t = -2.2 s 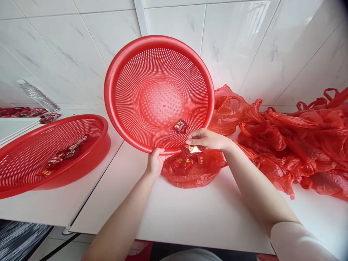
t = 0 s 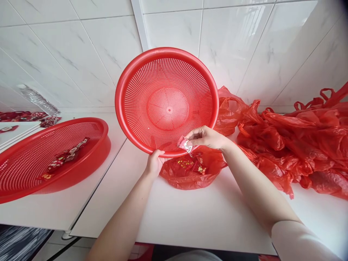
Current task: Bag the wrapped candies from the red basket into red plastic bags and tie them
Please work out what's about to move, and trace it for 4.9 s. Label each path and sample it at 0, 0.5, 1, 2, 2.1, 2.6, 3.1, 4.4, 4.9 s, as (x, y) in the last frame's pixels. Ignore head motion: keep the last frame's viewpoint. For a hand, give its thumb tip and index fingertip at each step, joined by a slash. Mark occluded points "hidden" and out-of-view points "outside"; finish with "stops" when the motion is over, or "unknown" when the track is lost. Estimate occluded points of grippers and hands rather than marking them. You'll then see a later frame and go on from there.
red plastic colander basket: (166, 103) (167, 102) (168, 103) (166, 102) (165, 102) (152, 101) (188, 55) hidden (34, 178)
red plastic colander basket: (54, 157) (54, 157) (54, 157) (54, 157) (54, 157) (54, 157) (54, 157) hidden (152, 123)
red and white candy packet: (186, 144) (187, 146) (189, 172) (189, 172) (189, 172) (189, 172) (189, 172) hidden hidden
bunch of red wrapped candies: (66, 157) (66, 157) (66, 157) (66, 157) (66, 157) (66, 157) (66, 157) hidden (162, 123)
left hand: (165, 150)/(168, 147) (165, 151)/(168, 149) (166, 150)/(167, 146) (165, 150)/(168, 147) (165, 150)/(168, 147) (158, 147)/(158, 146) (130, 145)/(105, 135) unknown
right hand: (188, 145)/(184, 142) (188, 147)/(185, 145) (190, 145)/(183, 139) (194, 151)/(179, 138) (194, 152)/(179, 140) (195, 148)/(182, 136) (212, 116)/(223, 107) (146, 187)/(148, 166) (98, 181)/(101, 166)

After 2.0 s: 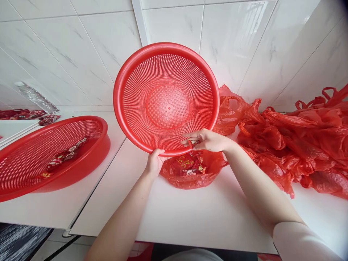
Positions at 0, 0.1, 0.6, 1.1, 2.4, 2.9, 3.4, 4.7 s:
red plastic colander basket: (166, 100) (165, 100) (151, 99) (189, 51) outside (34, 176) (41, 160) (41, 160)
red plastic colander basket: (54, 155) (54, 155) (54, 155) (54, 155) hidden (153, 122) (151, 115) (151, 115)
bunch of red wrapped candies: (65, 155) (65, 155) (65, 155) (65, 155) hidden (163, 122) (164, 119) (164, 119)
left hand: (165, 149)/(168, 146) (165, 149)/(168, 146) (157, 146)/(158, 145) (130, 144)/(104, 134) unknown
right hand: (194, 150)/(179, 137) (194, 151)/(179, 139) (196, 147)/(182, 134) (213, 115)/(224, 105) (146, 187)/(147, 165) (97, 180)/(100, 165) (120, 178)/(109, 167) (206, 121)/(189, 115)

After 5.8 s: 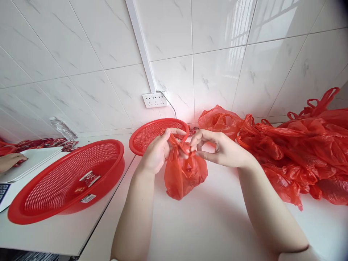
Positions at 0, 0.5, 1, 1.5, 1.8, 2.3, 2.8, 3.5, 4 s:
red plastic bag with candies: (185, 170) (191, 172) (193, 175) (203, 167) (205, 163) (206, 171) (216, 167) (337, 193) outside
left hand: (173, 128)/(185, 132) (178, 148)/(190, 146) (182, 148)/(181, 150) (169, 156)/(155, 161) (168, 157)/(154, 161) (175, 159)/(168, 164) (175, 155)/(170, 156) (177, 157)/(172, 159) (178, 158)/(172, 160)
right hand: (200, 153)/(193, 150) (187, 144)/(179, 135) (198, 127)/(195, 129) (228, 112)/(220, 123) (232, 115)/(229, 124) (217, 137)/(218, 133) (212, 153)/(214, 154) (336, 152)/outside (255, 121)/(252, 120)

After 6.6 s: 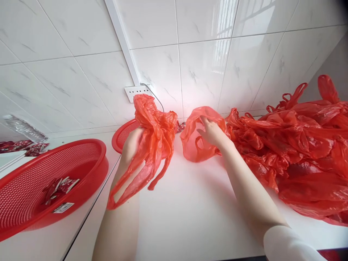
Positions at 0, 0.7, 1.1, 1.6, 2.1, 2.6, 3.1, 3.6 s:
round puffed red plastic bag: (201, 136) (198, 138) (199, 131) (202, 116) stops
empty crumpled red plastic bag: (152, 138) (170, 138) (167, 136) (169, 138) (171, 139) (180, 134) (189, 122) (193, 122)
left hand: (148, 128)/(143, 140) (169, 134)/(171, 130) (168, 136)/(169, 132) (168, 135)/(169, 131) (159, 122)/(160, 121) (142, 120)/(148, 127) (186, 155)/(185, 165) (186, 163)/(198, 155)
right hand: (200, 130)/(198, 117) (210, 138)/(213, 143) (196, 164)/(199, 166) (191, 119)/(184, 132) (186, 122)/(183, 129) (213, 105)/(213, 118) (221, 101)/(214, 112) (221, 103)/(218, 110)

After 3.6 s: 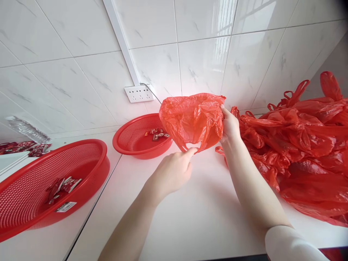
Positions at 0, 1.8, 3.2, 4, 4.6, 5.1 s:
empty crumpled red plastic bag: (192, 121) (193, 172) (190, 167) (182, 173) (182, 179) (180, 173)
left hand: (186, 162)/(198, 154) (189, 197)/(188, 194) (180, 167)/(171, 149) unknown
right hand: (221, 102)/(217, 109) (205, 156)/(197, 142) (213, 132)/(220, 139) (190, 178)/(193, 181) (204, 174)/(197, 173) (191, 186)/(182, 170)

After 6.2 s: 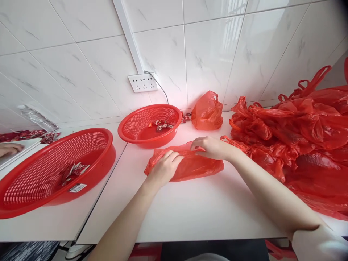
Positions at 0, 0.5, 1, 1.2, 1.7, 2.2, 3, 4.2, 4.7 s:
red plastic colander basket: (150, 125) (150, 125) (150, 125) (150, 125) (150, 122) (150, 111) (157, 107) (144, 105) (159, 104)
empty crumpled red plastic bag: (186, 163) (185, 162) (181, 165) (182, 164) (178, 170) stops
bunch of red wrapped candies: (162, 125) (162, 125) (162, 125) (162, 125) (162, 118) (169, 133) (174, 135) (166, 132) (177, 135)
dark red candy packet with white label: hidden hidden hidden hidden hidden (166, 140) (176, 142) (166, 167) (166, 167)
left hand: (175, 163)/(184, 159) (176, 165)/(180, 153) (175, 176)/(173, 154) (169, 155)/(167, 149) (152, 148)/(152, 145) (155, 148)/(155, 147) (159, 151)/(159, 152) (154, 150)/(155, 147) (160, 152)/(162, 147)
right hand: (199, 154)/(191, 152) (203, 171)/(186, 150) (194, 174)/(181, 150) (192, 173)/(181, 150) (186, 149)/(183, 146) (182, 127)/(181, 130) (184, 152)/(174, 146) (177, 146)/(173, 146) (174, 150)/(165, 143)

